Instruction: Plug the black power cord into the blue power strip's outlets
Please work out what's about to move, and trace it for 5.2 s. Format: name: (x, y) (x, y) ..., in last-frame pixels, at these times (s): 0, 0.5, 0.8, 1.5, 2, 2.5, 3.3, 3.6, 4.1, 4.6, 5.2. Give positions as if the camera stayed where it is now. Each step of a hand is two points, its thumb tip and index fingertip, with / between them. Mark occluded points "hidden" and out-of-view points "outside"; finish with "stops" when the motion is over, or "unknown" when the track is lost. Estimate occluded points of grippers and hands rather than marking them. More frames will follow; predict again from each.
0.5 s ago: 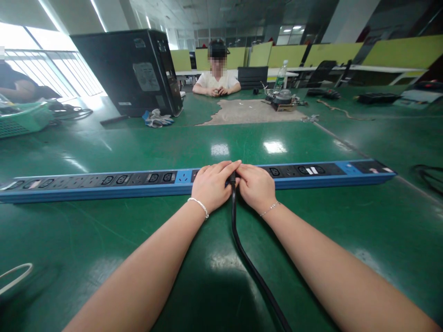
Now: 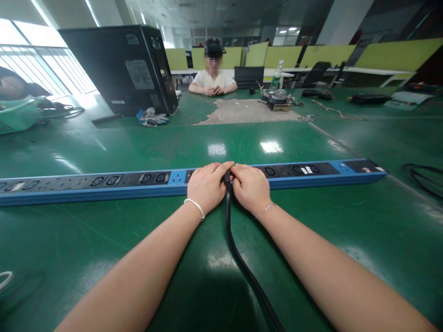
black power cord: (233, 245) (233, 247) (234, 247) (233, 245) (231, 239) (178, 239) (162, 242) (159, 244) (161, 247) (167, 249) (169, 251)
left hand: (228, 177)/(232, 163) (227, 178)/(234, 163) (227, 177)/(233, 161) (227, 176)/(232, 163) (227, 166)/(226, 151) (172, 165)/(169, 152) (160, 171)/(160, 160) (170, 172)/(172, 161) (177, 175)/(180, 164) (180, 180)/(183, 168) (180, 177)/(183, 167)
right hand: (236, 176)/(227, 170) (236, 176)/(227, 171) (235, 176)/(227, 170) (235, 176)/(226, 170) (234, 175)/(226, 161) (234, 176)/(223, 172) stops

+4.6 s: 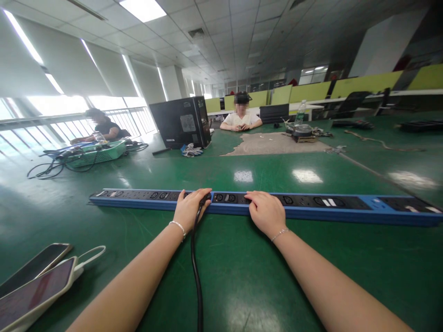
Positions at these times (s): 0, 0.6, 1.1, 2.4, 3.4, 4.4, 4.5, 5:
black power cord: (193, 258) (195, 261) (194, 262) hidden (162, 285) (165, 295) (166, 296) (162, 276)
right hand: (254, 202)/(245, 198) (254, 202)/(245, 198) (254, 202)/(245, 199) (254, 202)/(245, 199) (255, 201)/(247, 198) (249, 213)/(246, 196) stops

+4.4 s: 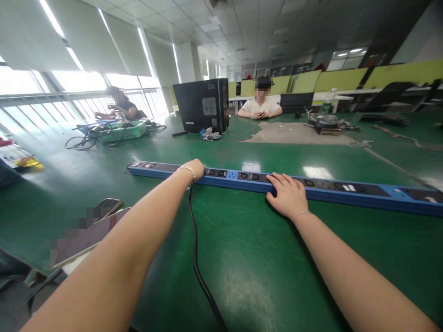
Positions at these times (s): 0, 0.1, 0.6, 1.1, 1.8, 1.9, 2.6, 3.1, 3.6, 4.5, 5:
black power cord: (195, 246) (195, 247) (193, 232) (191, 229) (190, 228) (190, 228) (190, 232) (191, 232) (197, 227) (210, 231) (219, 233)

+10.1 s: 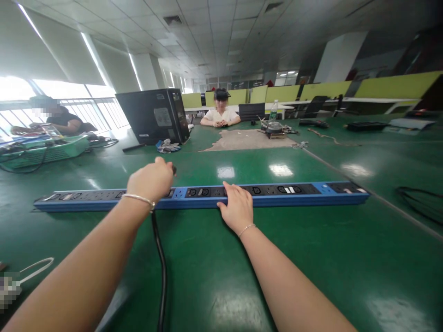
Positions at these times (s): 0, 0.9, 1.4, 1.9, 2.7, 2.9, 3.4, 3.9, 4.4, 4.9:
black power cord: hidden (195, 258) (197, 259) (198, 254) (203, 245) (206, 246) (206, 244) (207, 248) (209, 246) (209, 244)
right hand: (221, 200)/(223, 182) (220, 200)/(223, 183) (220, 200)/(222, 183) (218, 199)/(220, 180) (215, 194)/(212, 186) (216, 194)/(213, 184) (217, 195)/(214, 185) (217, 194)/(214, 184) (216, 192)/(219, 183) (215, 190)/(219, 183)

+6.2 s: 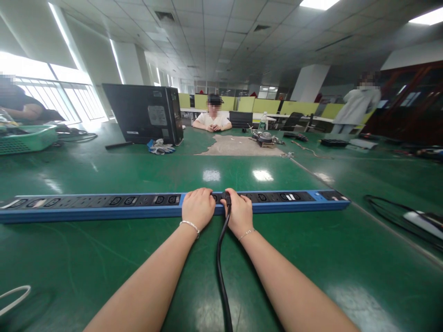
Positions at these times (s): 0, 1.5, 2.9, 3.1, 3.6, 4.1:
black power cord: (219, 256) (296, 255) (297, 260) (298, 260) (295, 263) (290, 264)
right hand: (224, 198)/(224, 192) (273, 186)/(269, 184) (273, 191)/(270, 185) (275, 193)/(272, 187) stops

